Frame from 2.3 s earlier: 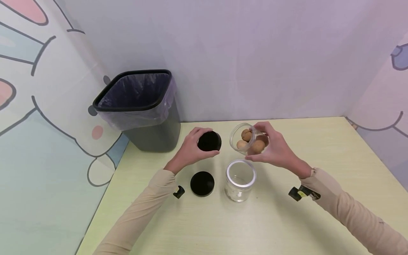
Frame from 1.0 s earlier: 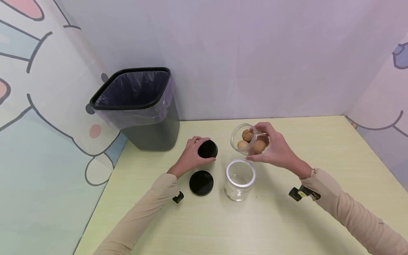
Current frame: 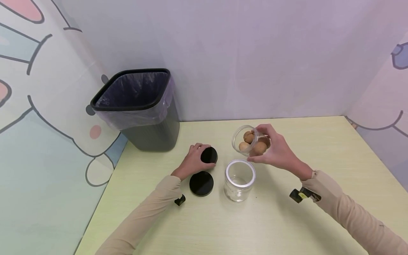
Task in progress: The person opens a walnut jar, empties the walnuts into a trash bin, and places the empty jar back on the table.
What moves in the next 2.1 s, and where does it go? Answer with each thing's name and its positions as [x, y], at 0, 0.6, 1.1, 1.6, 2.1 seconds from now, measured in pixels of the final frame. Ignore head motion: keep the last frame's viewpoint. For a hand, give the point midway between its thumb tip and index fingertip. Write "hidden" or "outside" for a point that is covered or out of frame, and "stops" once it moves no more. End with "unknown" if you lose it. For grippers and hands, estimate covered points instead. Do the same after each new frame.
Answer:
small clear jar of walnuts: [251, 141] [253, 141] [254, 140] [254, 135] [254, 130]
left hand: [213, 156] [214, 159] [211, 157] [194, 143] [174, 133]
right hand: [254, 146] [255, 146] [257, 144] [257, 139] [258, 133]

